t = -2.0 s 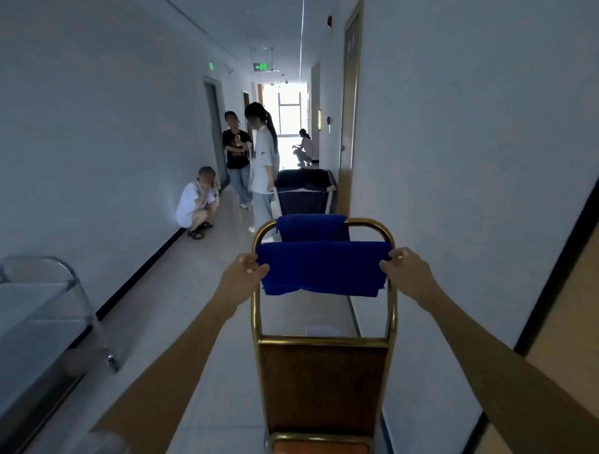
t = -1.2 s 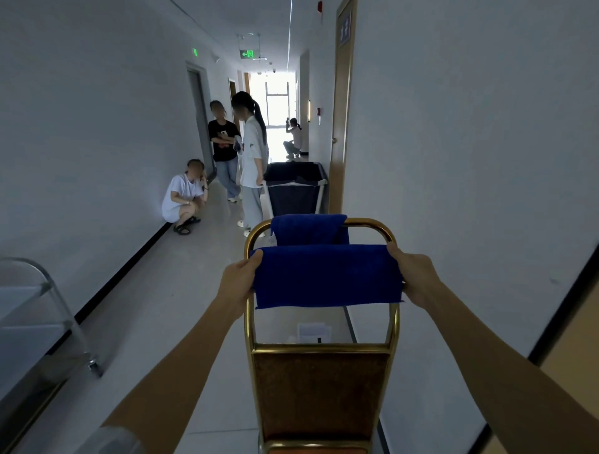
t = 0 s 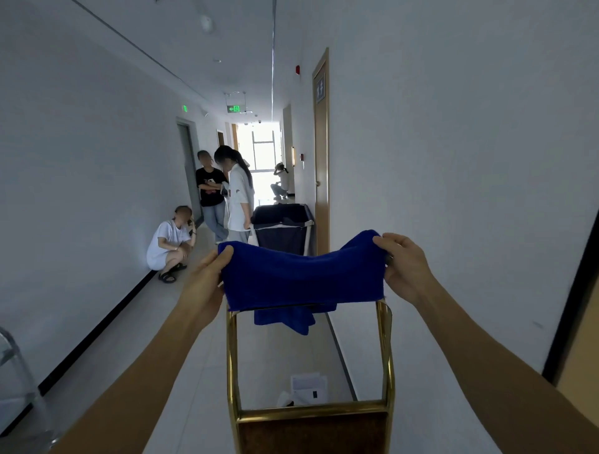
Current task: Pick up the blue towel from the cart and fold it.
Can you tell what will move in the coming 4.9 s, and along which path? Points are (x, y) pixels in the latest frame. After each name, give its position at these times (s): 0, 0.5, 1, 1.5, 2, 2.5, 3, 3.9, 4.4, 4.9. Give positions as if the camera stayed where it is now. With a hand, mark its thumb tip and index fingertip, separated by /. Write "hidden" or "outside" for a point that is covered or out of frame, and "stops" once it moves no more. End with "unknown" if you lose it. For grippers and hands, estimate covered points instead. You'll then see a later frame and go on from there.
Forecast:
blue towel: (304, 279) (283, 265) (281, 295) (285, 289) (256, 282) (192, 317) (34, 357) outside outside outside
left hand: (233, 251)/(239, 246) (198, 233)/(204, 229) (230, 241)/(236, 235) (283, 271)/(271, 233) (239, 262)/(241, 237) (133, 307)/(145, 281) outside outside outside outside
right hand: (373, 242)/(377, 234) (369, 236)/(362, 228) (327, 238)/(325, 238) (284, 235)/(275, 238) (281, 266)/(280, 258) (217, 271)/(223, 259) (76, 288)/(78, 288) outside outside outside

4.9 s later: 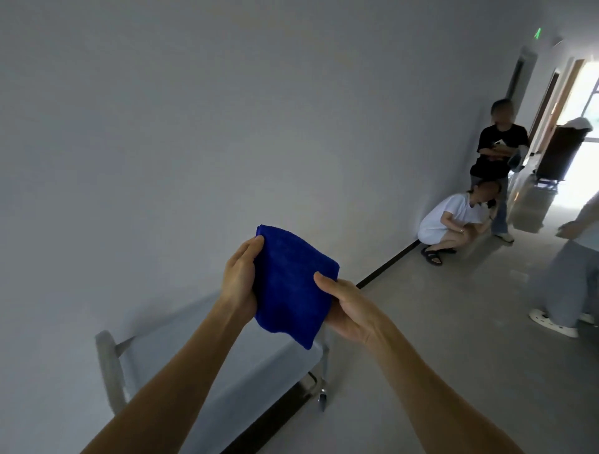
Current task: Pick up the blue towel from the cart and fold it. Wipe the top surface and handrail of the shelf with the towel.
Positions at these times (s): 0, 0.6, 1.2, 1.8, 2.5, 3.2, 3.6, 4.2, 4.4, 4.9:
blue towel: (292, 285) (322, 254) (335, 240) (307, 265) (317, 273) (316, 272) (315, 271) (327, 285) (316, 273) (292, 257)
left hand: (265, 239)/(275, 241) (298, 231)/(300, 230) (289, 248)/(290, 247) (290, 287)/(292, 283) (302, 299)/(297, 290) (302, 300)/(297, 289) (302, 300)/(297, 289) (301, 300)/(297, 293) (301, 301)/(297, 298) (283, 293)/(277, 278)
right hand: (308, 275)/(295, 270) (333, 233)/(318, 240) (334, 223)/(333, 227) (299, 275)/(306, 263) (311, 283)/(320, 262) (311, 278)/(318, 263) (311, 279)/(317, 261) (316, 289)/(329, 281) (312, 280)/(320, 264) (290, 262)/(296, 248)

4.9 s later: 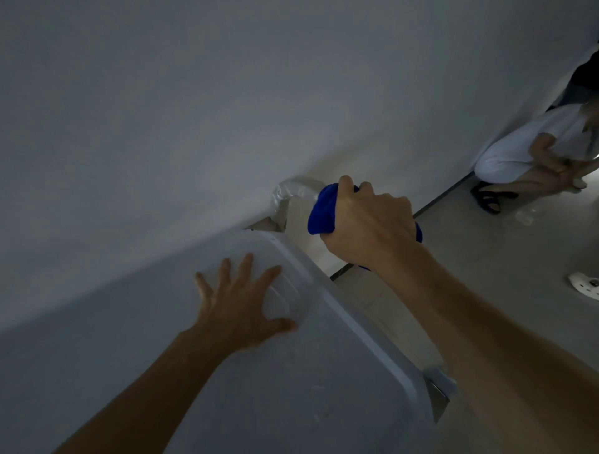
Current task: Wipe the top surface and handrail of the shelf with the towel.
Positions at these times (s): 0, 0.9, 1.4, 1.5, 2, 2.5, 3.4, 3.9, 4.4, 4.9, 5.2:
blue towel: (332, 212) (316, 177) (331, 213) (349, 227) (422, 280) (467, 355) (381, 435) outside (328, 332) (356, 337) (317, 303)
left hand: (296, 322)/(279, 261) (274, 329)/(273, 257) (273, 330)/(271, 260) (272, 330)/(270, 260) (276, 325)/(263, 263) (322, 338)/(346, 318) outside/(220, 421) outside/(218, 406) outside/(218, 400) outside/(210, 412) outside/(209, 411)
right hand: (326, 226)/(349, 181) (281, 195)/(283, 192) (328, 243)/(331, 175) (343, 259)/(351, 187) (401, 314)/(433, 243) (425, 361)/(471, 330) outside/(350, 380) outside (296, 344)/(297, 305) (345, 353)/(345, 313) (280, 311)/(283, 276)

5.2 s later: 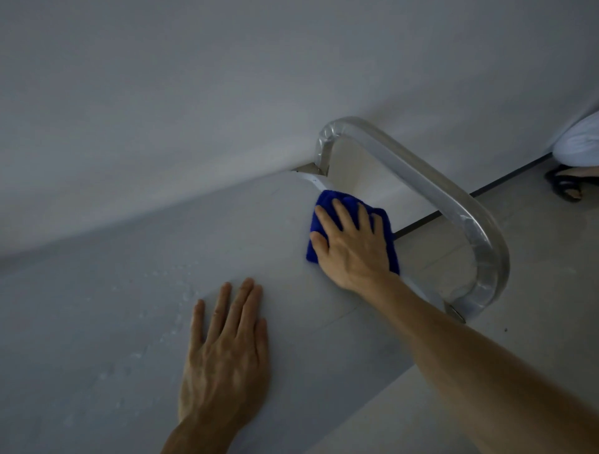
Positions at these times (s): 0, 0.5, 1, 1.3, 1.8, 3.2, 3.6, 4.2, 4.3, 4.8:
blue towel: (350, 230) (332, 295) (348, 226) (306, 192) (303, 207) (337, 271) (323, 242) (133, 247) (124, 265) (231, 212)
left hand: (258, 325)/(254, 294) (237, 306)/(229, 281) (209, 276)/(201, 243) (211, 278)/(204, 255) (211, 280)/(205, 255) (164, 305)/(159, 280) (62, 324)/(68, 293) (43, 321)/(61, 295) (38, 320)/(63, 293) (35, 319)/(58, 293)
right hand: (316, 232)/(322, 206) (306, 319)/(297, 281) (325, 227)/(333, 206) (281, 186)/(287, 170) (290, 208)/(290, 193) (313, 289)/(319, 246) (285, 237)/(320, 214) (94, 263)/(104, 233) (87, 287)/(88, 255) (197, 212)/(217, 193)

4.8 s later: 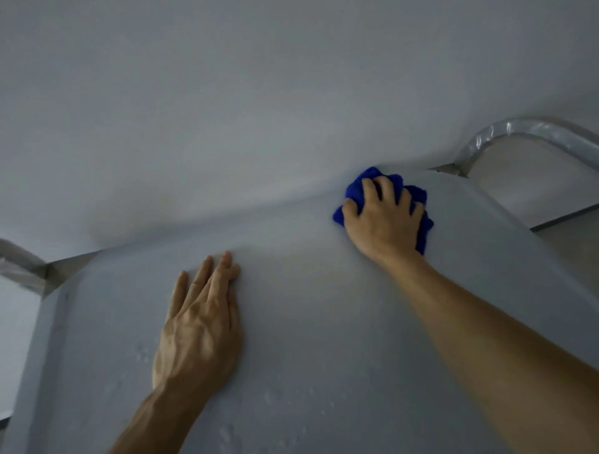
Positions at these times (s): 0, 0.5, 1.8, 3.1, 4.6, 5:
blue towel: (384, 206) (356, 309) (410, 295) outside outside outside
left hand: (229, 289)/(233, 266) (231, 289)/(233, 262) (239, 287)/(232, 256) (281, 431)/(284, 366) outside outside
right hand: (351, 202)/(365, 184) (338, 337)/(326, 293) (367, 295)/(377, 257) outside outside outside

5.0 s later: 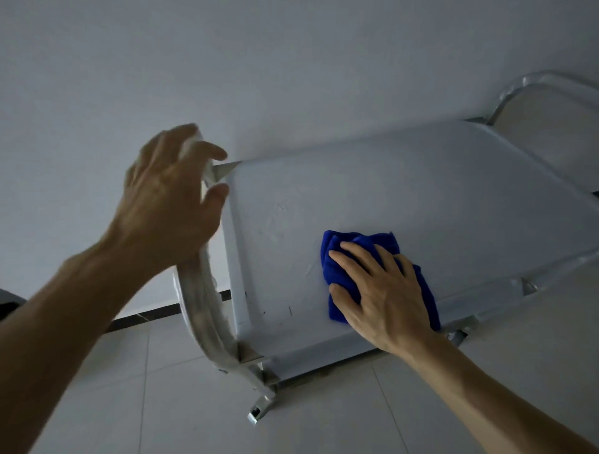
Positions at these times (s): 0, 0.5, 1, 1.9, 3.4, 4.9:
blue towel: (373, 276) (267, 286) (378, 239) (274, 270) (253, 188) (278, 222)
left hand: (223, 186)/(222, 151) (196, 186)/(197, 157) (195, 186)/(197, 156) (225, 135)/(230, 121) (195, 142)/(219, 120) (190, 129)/(211, 109)
right hand: (338, 285)/(337, 255) (223, 289)/(219, 264) (357, 241)/(360, 218) (239, 288)/(235, 257) (231, 203)/(224, 186) (259, 209)/(264, 211)

